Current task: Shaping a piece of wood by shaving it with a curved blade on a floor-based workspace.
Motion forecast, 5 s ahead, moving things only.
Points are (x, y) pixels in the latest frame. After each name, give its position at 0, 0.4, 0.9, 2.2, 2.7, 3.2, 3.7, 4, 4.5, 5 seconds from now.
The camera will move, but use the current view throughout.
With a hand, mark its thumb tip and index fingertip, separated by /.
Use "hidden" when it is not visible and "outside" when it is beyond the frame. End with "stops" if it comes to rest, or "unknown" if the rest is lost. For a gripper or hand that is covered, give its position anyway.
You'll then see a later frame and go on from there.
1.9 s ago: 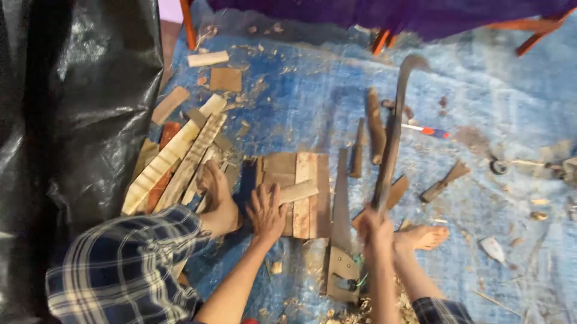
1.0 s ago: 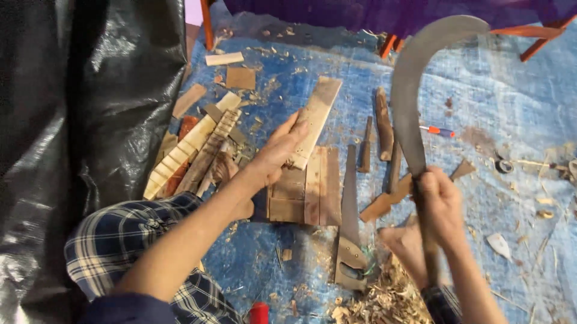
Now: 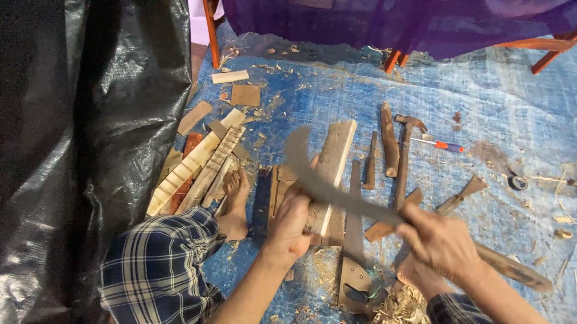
long-handled curved blade: (371, 211) (372, 203) (379, 186) (363, 204) (358, 207) (364, 212) (374, 195) (376, 189) (363, 213) (378, 178)
short pale wooden board: (330, 176) (325, 176) (330, 187) (318, 179) (315, 178) (319, 178) (322, 184) (320, 179) (320, 181) (328, 188)
left hand: (311, 188)/(316, 163) (314, 182)/(314, 172) (317, 188)/(316, 172) (308, 190)/(318, 193) (306, 190)/(316, 197) (306, 190)/(304, 208) (313, 187)/(308, 211) (311, 182)/(308, 204) (310, 188)/(318, 198) (314, 190)/(330, 177)
right hand: (397, 227)/(408, 226) (391, 215)/(401, 213) (399, 201)/(408, 205) (384, 217)/(392, 221) (380, 220)/(392, 220) (385, 224)/(392, 219) (386, 210)/(398, 209) (391, 206)/(401, 207) (383, 223)/(389, 216) (393, 198)/(402, 198)

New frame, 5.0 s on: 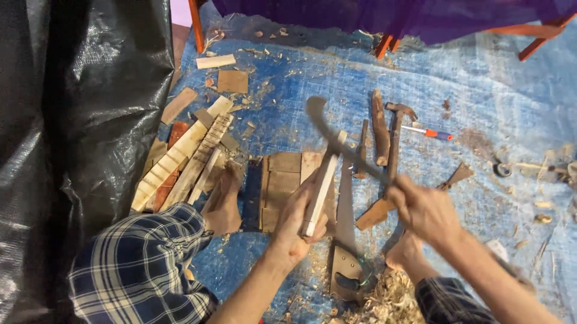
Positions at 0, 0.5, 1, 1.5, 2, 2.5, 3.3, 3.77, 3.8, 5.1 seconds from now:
long-handled curved blade: (373, 172) (361, 198) (346, 220) (344, 221) (356, 185) (341, 207) (338, 207) (349, 191) (355, 186) (368, 179)
short pale wooden board: (324, 184) (303, 171) (299, 172) (298, 172) (294, 185) (301, 167) (297, 170) (308, 167) (308, 169) (321, 177)
left hand: (309, 186)/(325, 172) (295, 178)/(299, 184) (295, 188)/(298, 197) (297, 184)/(300, 191) (295, 175)/(294, 180) (299, 177)/(297, 183) (295, 188)/(296, 187) (298, 175)/(299, 193) (299, 170)/(296, 196) (308, 181)/(307, 203)
right hand: (389, 192)/(397, 192) (380, 214)/(385, 210) (362, 225)/(375, 225) (362, 231)/(371, 226) (373, 200)/(377, 210) (357, 223)/(369, 220) (357, 216)/(370, 217) (368, 209)/(375, 209) (370, 204)/(378, 204) (383, 195)/(393, 193)

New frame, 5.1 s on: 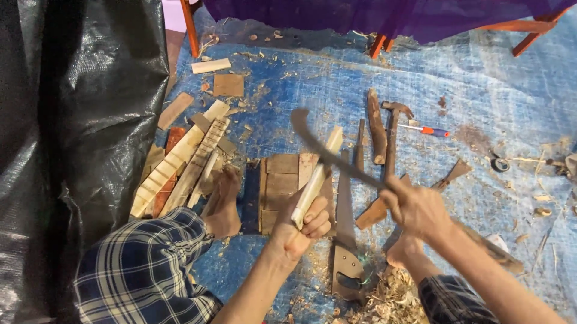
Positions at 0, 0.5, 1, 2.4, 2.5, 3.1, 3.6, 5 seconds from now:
long-handled curved blade: (365, 178) (391, 148) (370, 181) (340, 217) (336, 207) (343, 217) (342, 196) (373, 179)
short pale wooden board: (317, 177) (326, 178) (316, 174) (283, 173) (294, 168) (287, 162) (303, 172) (327, 181)
left hand: (304, 182)/(303, 204) (313, 185)/(330, 174) (303, 179)/(318, 166) (294, 197)/(295, 184) (293, 197)/(294, 184) (278, 176)/(284, 159) (293, 184)/(309, 185) (312, 179)/(318, 164)
right hand: (380, 193)/(390, 191) (400, 171)/(408, 180) (389, 197)/(400, 199) (353, 225)/(370, 221) (354, 220)/(366, 218) (363, 228)/(373, 227) (358, 207)/(371, 208) (388, 195)/(399, 201)

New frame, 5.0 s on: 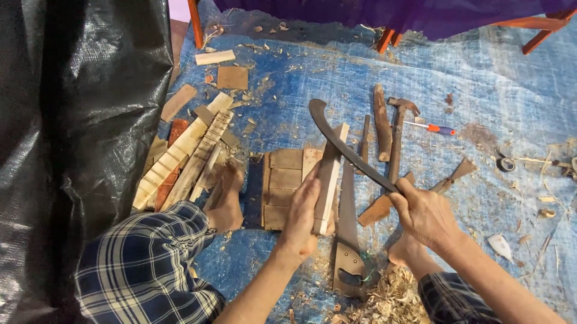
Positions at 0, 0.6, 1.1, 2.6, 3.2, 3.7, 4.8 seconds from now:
long-handled curved blade: (376, 177) (396, 153) (374, 174) (395, 157) (390, 157) (381, 178) (372, 193)
short pale wooden board: (330, 179) (343, 196) (328, 184) (334, 183) (345, 191) (324, 178) (322, 176)
left hand: (315, 177)/(321, 161) (331, 197)/(331, 173) (315, 182)/(312, 164) (321, 180)/(322, 159) (326, 192)/(341, 169) (309, 181)/(323, 159) (306, 174)/(318, 159)
right hand: (391, 194)/(402, 200) (410, 175)/(415, 185) (391, 190)/(403, 188) (400, 212)/(397, 223) (407, 178)/(414, 188) (399, 197)/(406, 198) (392, 205)/(403, 202)

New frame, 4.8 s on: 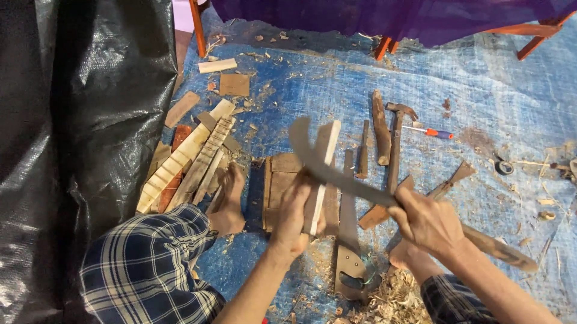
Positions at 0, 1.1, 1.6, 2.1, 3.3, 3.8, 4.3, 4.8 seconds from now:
long-handled curved blade: (371, 195) (387, 162) (367, 193) (346, 213) (369, 186) (373, 198) (345, 201) (343, 218)
short pale wooden board: (322, 177) (339, 189) (319, 176) (305, 172) (300, 171) (319, 182) (317, 181) (314, 179)
left hand: (306, 175)/(318, 161) (326, 184)/(326, 162) (309, 180)/(326, 170) (301, 193)/(301, 199) (293, 170)/(304, 186) (308, 182)/(320, 182) (305, 178)/(331, 170) (309, 177)/(316, 184)
right hand: (391, 207)/(402, 204) (398, 180)/(408, 185) (386, 206)/(393, 207) (363, 221)/(374, 221) (389, 205)/(390, 200) (384, 213)/(393, 217) (358, 220)/(362, 224) (352, 228)/(356, 236)

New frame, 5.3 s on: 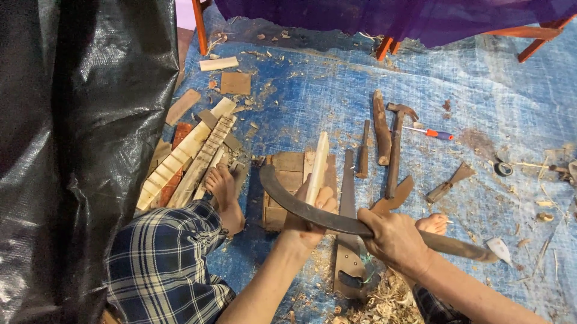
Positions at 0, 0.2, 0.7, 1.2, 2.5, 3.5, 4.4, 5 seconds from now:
long-handled curved blade: (344, 224) (341, 214) (343, 219) (340, 203) (354, 194) (343, 206) (347, 202) (355, 202)
short pale wooden board: (316, 178) (312, 179) (312, 177) (317, 179) (307, 177) (302, 174) (315, 185) (321, 180)
left hand: (312, 176)/(327, 164) (314, 185)/(323, 166) (313, 182)/(312, 182) (302, 177)/(304, 202) (293, 168)/(302, 205) (293, 191)/(301, 205) (311, 189)/(312, 205) (314, 183)/(330, 179)
right hand: (364, 227)/(367, 226) (364, 219)/(363, 219) (365, 223)/(366, 220) (365, 210)/(366, 210) (366, 207)/(371, 207) (365, 208)/(366, 209) (373, 202)/(372, 206) (374, 205)/(376, 207)

